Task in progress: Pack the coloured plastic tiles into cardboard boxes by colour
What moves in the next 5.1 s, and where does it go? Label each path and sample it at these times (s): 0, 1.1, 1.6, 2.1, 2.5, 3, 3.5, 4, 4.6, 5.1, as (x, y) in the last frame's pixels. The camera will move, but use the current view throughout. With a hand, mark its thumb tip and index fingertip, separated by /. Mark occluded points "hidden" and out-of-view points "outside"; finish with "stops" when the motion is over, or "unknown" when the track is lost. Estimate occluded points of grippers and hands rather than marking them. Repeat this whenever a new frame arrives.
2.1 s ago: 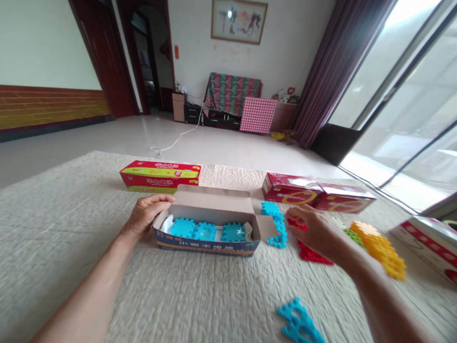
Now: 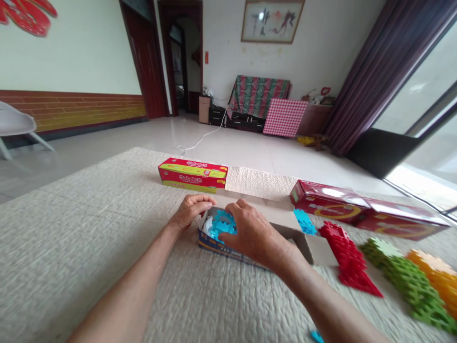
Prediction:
blue square window tile: hidden hidden (314, 252) (313, 258) (312, 264) (322, 228) (246, 236) stops
left hand: (211, 205)/(215, 206) (207, 204)/(207, 202) (206, 203)/(205, 201) (206, 203)/(205, 201) (206, 204)/(206, 201) (210, 206)/(211, 204) (214, 207)/(215, 207) (203, 204)/(202, 201) stops
right hand: (226, 233)/(227, 220) (326, 251)/(314, 237) (309, 256)/(309, 242) unknown

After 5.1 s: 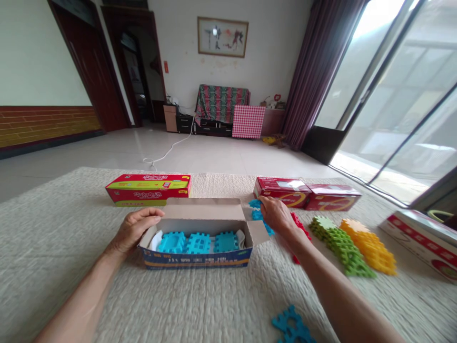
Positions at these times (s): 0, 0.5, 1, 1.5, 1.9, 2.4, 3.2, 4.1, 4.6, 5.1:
solid blue square tile: hidden (270, 224) (270, 234) (280, 229) (219, 222) (179, 234) (178, 241) stops
blue square tile with round hole: hidden hidden hidden hidden hidden hidden hidden (283, 234) (248, 222) (204, 241)
right hand: (263, 204)/(258, 203) (283, 233)/(275, 221) (280, 251)/(270, 235) (286, 239)/(281, 220) (223, 237)/(219, 213) (181, 245)/(174, 227) (278, 235)/(274, 234) (286, 242)/(280, 230) (249, 232)/(245, 211) (211, 238)/(209, 219)

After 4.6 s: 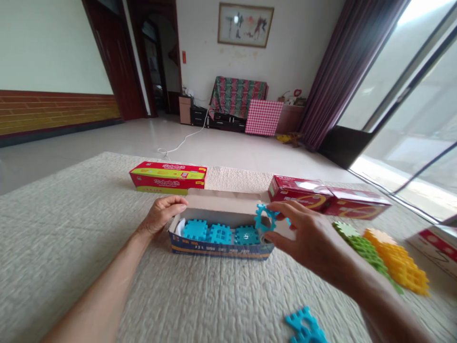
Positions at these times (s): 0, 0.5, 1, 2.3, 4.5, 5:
blue square tile with round hole: (266, 219) (216, 232) stops
blue square tile with round hole: hidden hidden hidden (281, 250) hidden (242, 236)
right hand: (270, 230)/(266, 208) (231, 231)/(228, 212) (298, 220)/(288, 210) (285, 252)/(277, 246) unknown

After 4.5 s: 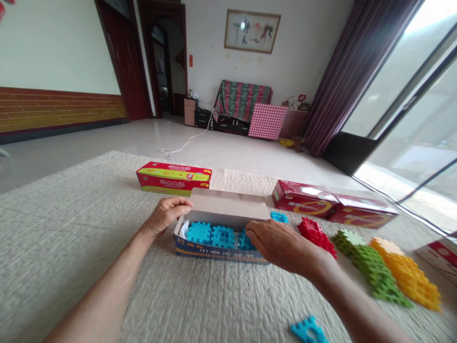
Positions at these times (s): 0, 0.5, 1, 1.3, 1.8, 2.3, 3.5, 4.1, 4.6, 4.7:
blue square frame tile: hidden hidden (285, 223) (282, 221) (287, 227) (263, 213) (245, 237) stops
left hand: (190, 209)/(191, 208) (189, 209)/(190, 207) (182, 207)/(182, 204) (183, 206)/(182, 205) (184, 206)/(183, 204) (185, 206)/(186, 205) (186, 207)/(187, 205) (186, 207)/(187, 205) (182, 206)/(181, 204) (182, 206)/(181, 204)

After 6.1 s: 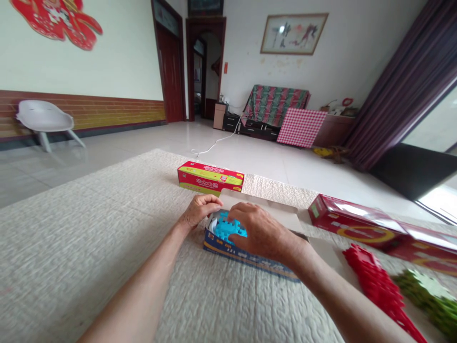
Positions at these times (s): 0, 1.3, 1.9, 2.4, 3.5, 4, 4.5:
blue square window tile: hidden (323, 254) (266, 234) (246, 240) stops
blue square window tile: hidden hidden hidden hidden (293, 239) (342, 282) (342, 282)
right hand: (236, 235)/(227, 223) (333, 260)/(321, 252) (286, 249)/(275, 233) (324, 233)/(317, 227) (311, 254)/(298, 235) (342, 265)/(330, 254) outside

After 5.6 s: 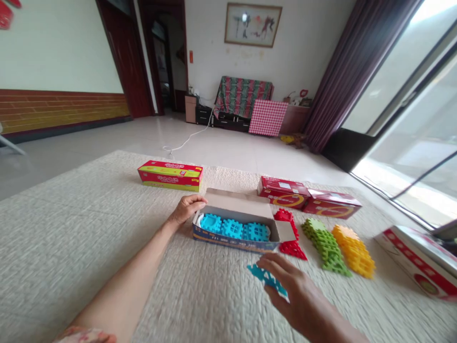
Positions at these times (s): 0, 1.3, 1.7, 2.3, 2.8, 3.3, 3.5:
bunch of blue triangular tiles: (268, 279) (234, 229) (234, 229) hidden hidden hidden hidden
left hand: (204, 204)/(207, 204) (190, 208)/(198, 200) (195, 201)/(201, 193) (205, 207)/(208, 200) (195, 215)/(207, 204) (202, 208)/(208, 206) (203, 209)/(208, 205)
right hand: (273, 285)/(254, 267) (295, 234)/(296, 219) (275, 230)/(279, 218) (271, 234)/(275, 217) (270, 235)/(272, 230) stops

